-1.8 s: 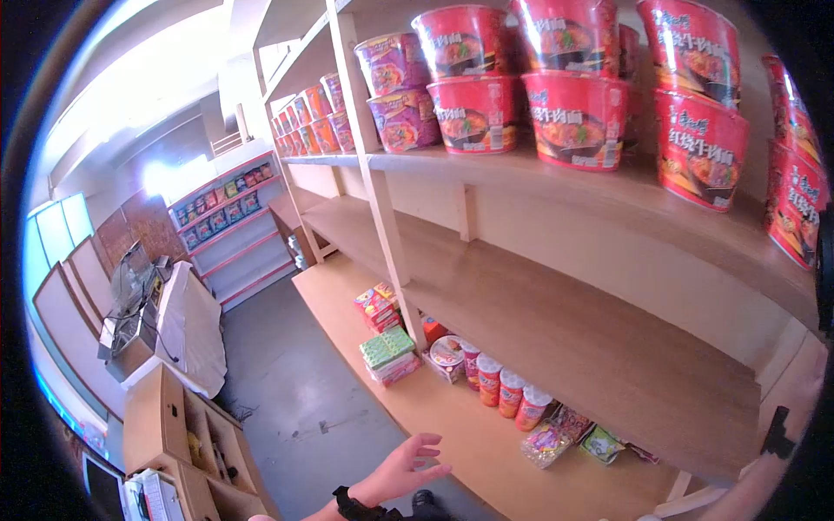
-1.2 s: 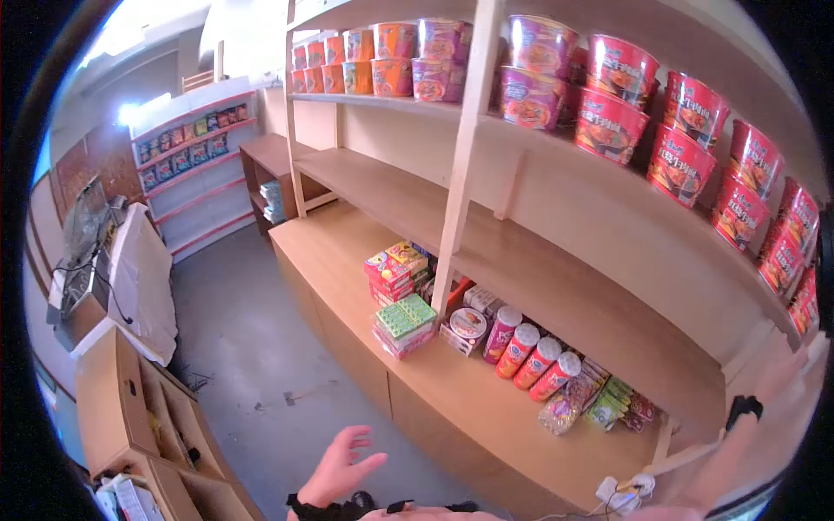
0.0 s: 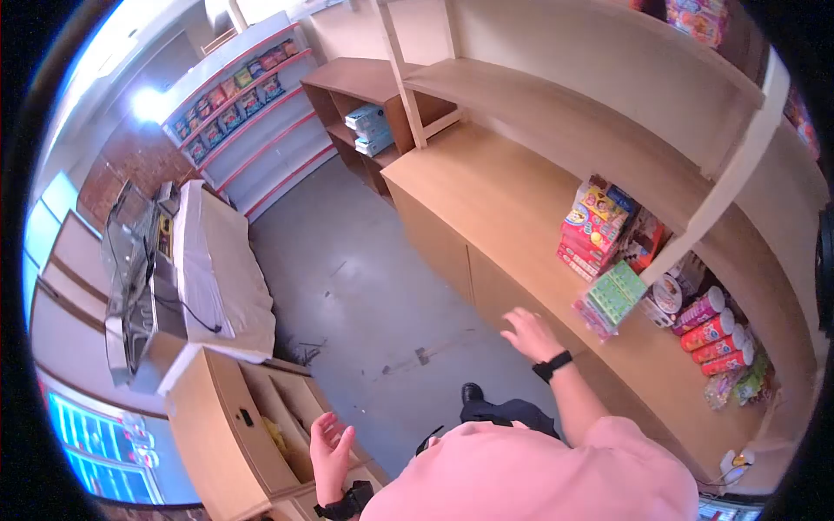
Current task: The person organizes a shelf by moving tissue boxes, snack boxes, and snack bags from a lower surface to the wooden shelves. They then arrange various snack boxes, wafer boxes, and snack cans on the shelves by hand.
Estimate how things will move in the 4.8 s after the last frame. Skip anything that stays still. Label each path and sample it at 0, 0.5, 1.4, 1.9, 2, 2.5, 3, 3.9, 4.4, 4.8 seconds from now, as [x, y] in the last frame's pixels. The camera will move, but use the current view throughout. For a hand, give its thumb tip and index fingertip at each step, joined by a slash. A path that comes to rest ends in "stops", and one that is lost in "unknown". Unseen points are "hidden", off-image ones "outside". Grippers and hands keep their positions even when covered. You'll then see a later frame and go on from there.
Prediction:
light blue tissue pack: [365, 119] [365, 119] [365, 119] [365, 119] [358, 122] [355, 120] [309, 107] [306, 69] [359, 35] [386, 43]
left hand: [352, 432]/[331, 414] [296, 322]/[285, 315] [263, 191]/[258, 194] [272, 146]/[266, 148] [273, 147]/[269, 149] [282, 125]/[281, 124] [313, 106]/[321, 119] [295, 76]/[303, 77] [349, 39]/[358, 34] [375, 45]/[385, 40]
right hand: [504, 336]/[507, 319] [406, 268]/[410, 262] [343, 163]/[346, 167] [358, 132]/[357, 136] [357, 130]/[355, 134] [355, 130]/[355, 130] [313, 104]/[310, 105] [326, 80]/[327, 77] [367, 79]/[369, 79] [369, 80]/[369, 82]

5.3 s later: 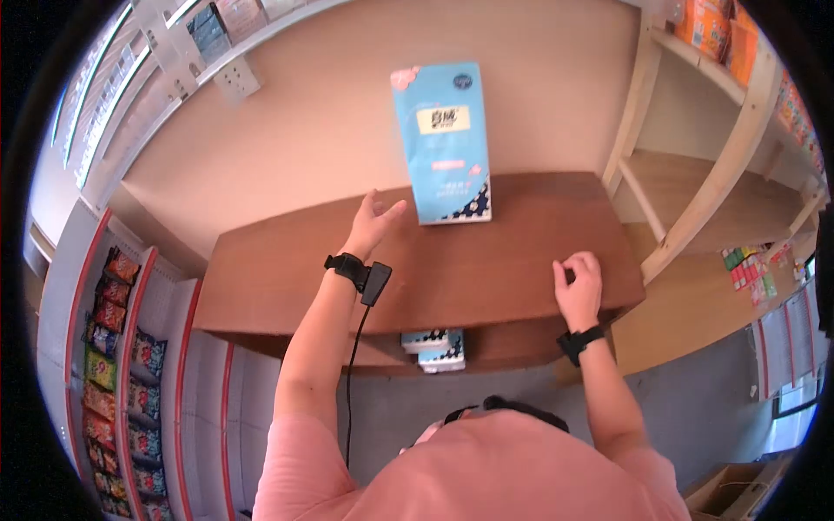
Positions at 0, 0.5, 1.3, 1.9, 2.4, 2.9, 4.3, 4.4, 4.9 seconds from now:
light blue tissue pack: [426, 340] [426, 340] [436, 368] [446, 396] [442, 401] [406, 357] [519, 135] stops
left hand: [404, 204]/[371, 192] [351, 292]/[335, 269] [350, 288]/[334, 270] [351, 292]/[334, 276] [324, 282]/[326, 273] [266, 295]/[288, 279] [450, 216]/[419, 188] [450, 216]/[419, 189] [404, 346]/[403, 347]
right hand: [559, 265]/[569, 271] [458, 362]/[464, 359] [425, 342]/[429, 344] [471, 384]/[468, 390] [503, 397]/[484, 405] [505, 396]/[466, 385] [542, 188]/[534, 156] [541, 190]/[533, 160] [571, 237]/[581, 214]

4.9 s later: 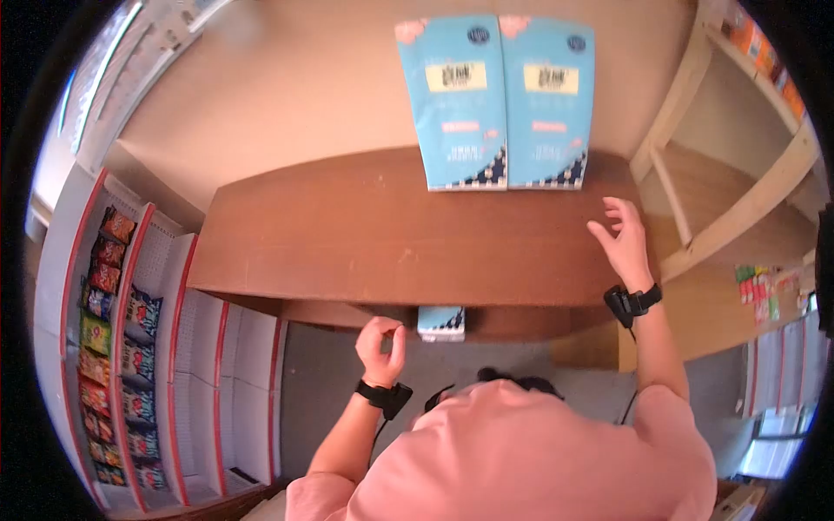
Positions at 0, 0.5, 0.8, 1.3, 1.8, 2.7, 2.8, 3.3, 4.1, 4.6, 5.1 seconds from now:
light blue tissue pack: [442, 322] [442, 322] hidden hidden hidden [388, 406] [369, 395] [272, 197] [354, 119] [365, 113] [365, 111]
left hand: [399, 325]/[397, 326] [422, 338]/[424, 345] [421, 320]/[436, 328] [417, 312]/[430, 316] [419, 303]/[429, 302] [365, 441]/[336, 409] [327, 446]/[293, 409] [273, 307]/[277, 275] [358, 180]/[346, 183] [376, 177]/[360, 169] [350, 193]/[324, 182]
right hand: [593, 225]/[607, 202] [587, 248]/[600, 258] [589, 246]/[601, 258] [585, 247]/[600, 257] [586, 248]/[601, 257] [591, 254]/[602, 264] stops

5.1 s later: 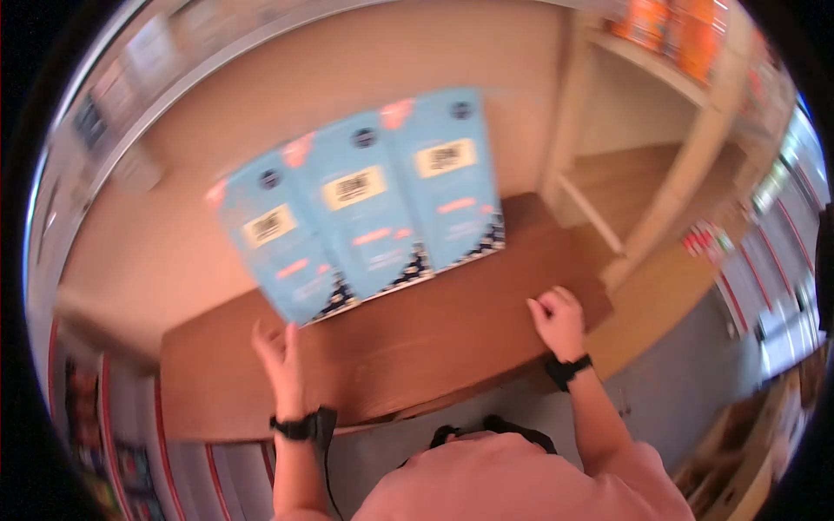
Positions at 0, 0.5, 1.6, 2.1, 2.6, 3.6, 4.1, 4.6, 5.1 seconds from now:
stack of red snack boxes: hidden hidden [702, 235] [702, 235] [702, 235] [687, 242] [692, 242] [694, 246] [699, 255]
left hand: [291, 329]/[264, 322] [473, 389]/[470, 384] [676, 369]/[674, 355] [696, 298]/[691, 286] [677, 311]/[666, 302] [698, 273]/[684, 268] [698, 236]/[688, 249] [689, 248]/[678, 257] [702, 281]/[686, 244]
right hand: [534, 302]/[546, 310] [578, 430]/[585, 435] [696, 399]/[694, 400] [721, 334]/[720, 338] [727, 247]/[714, 249] [702, 246]/[691, 256] [690, 237]/[679, 252] [695, 238]/[681, 251] [692, 245]/[678, 249]

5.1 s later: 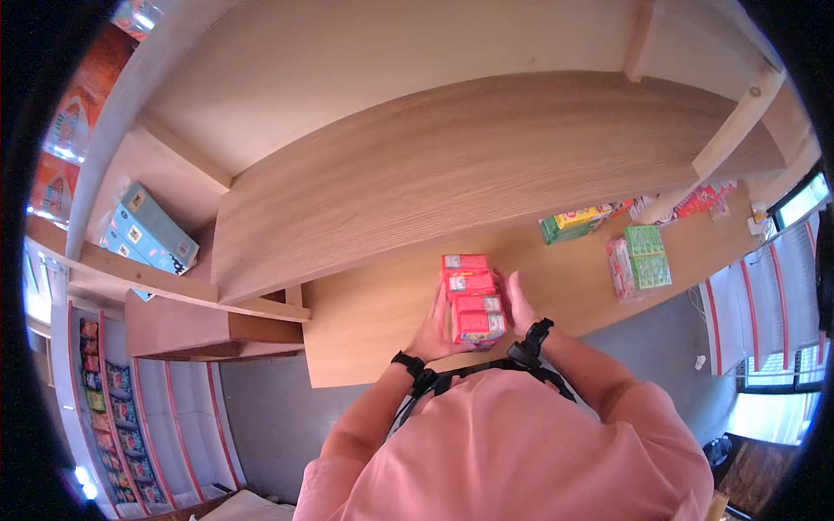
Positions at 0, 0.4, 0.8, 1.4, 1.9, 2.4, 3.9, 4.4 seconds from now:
stack of red snack boxes: [473, 301] [460, 307] [460, 312] [376, 343] [207, 286] [227, 226] [213, 193] [217, 188]
left hand: [478, 345]/[447, 276] [467, 354]/[430, 292] [470, 353]/[449, 296] [398, 377]/[383, 330] [234, 347]/[204, 288] [236, 272]/[210, 242] [212, 224]/[203, 225] [167, 207]/[205, 188]
right hand: [512, 269]/[481, 269] [484, 267]/[471, 267] [490, 265]/[450, 279] [398, 285]/[378, 296] [192, 210]/[205, 222] [204, 169]/[229, 178] [210, 225]/[204, 180] [210, 230]/[208, 169]

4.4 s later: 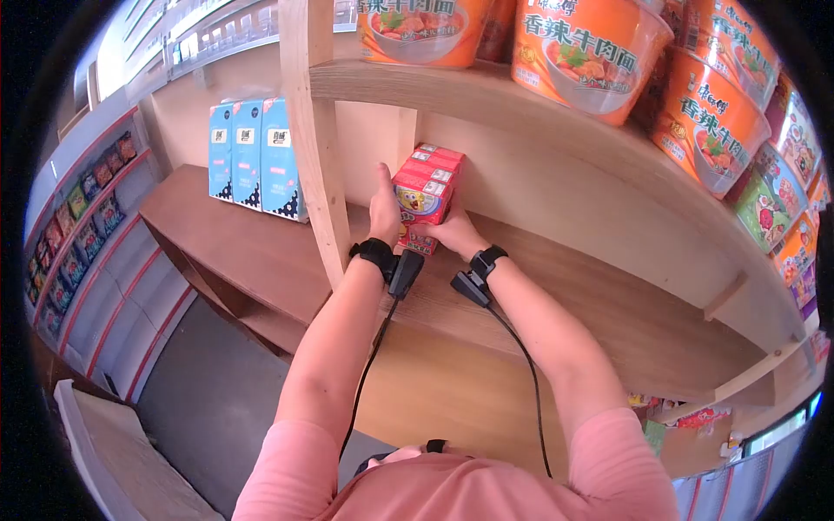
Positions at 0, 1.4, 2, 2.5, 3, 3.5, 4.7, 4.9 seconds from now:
stack of yellow and green snack boxes: [616, 402] [616, 402] [588, 402] [556, 405] [549, 400] [497, 418] [502, 275] [491, 259]
left hand: [375, 164]/[406, 183] [489, 300]/[479, 315] [483, 351]/[477, 356] [507, 396]/[502, 394] [558, 386]/[557, 390] [489, 426]/[490, 419] [503, 323]/[497, 281] [486, 302]/[474, 265]
right hand: [407, 228]/[437, 177] [637, 415]/[628, 412] [621, 418]/[596, 416] [591, 402]/[581, 407] [574, 389]/[551, 395] [525, 404]/[506, 408] [550, 241]/[529, 241] [541, 224]/[519, 218]

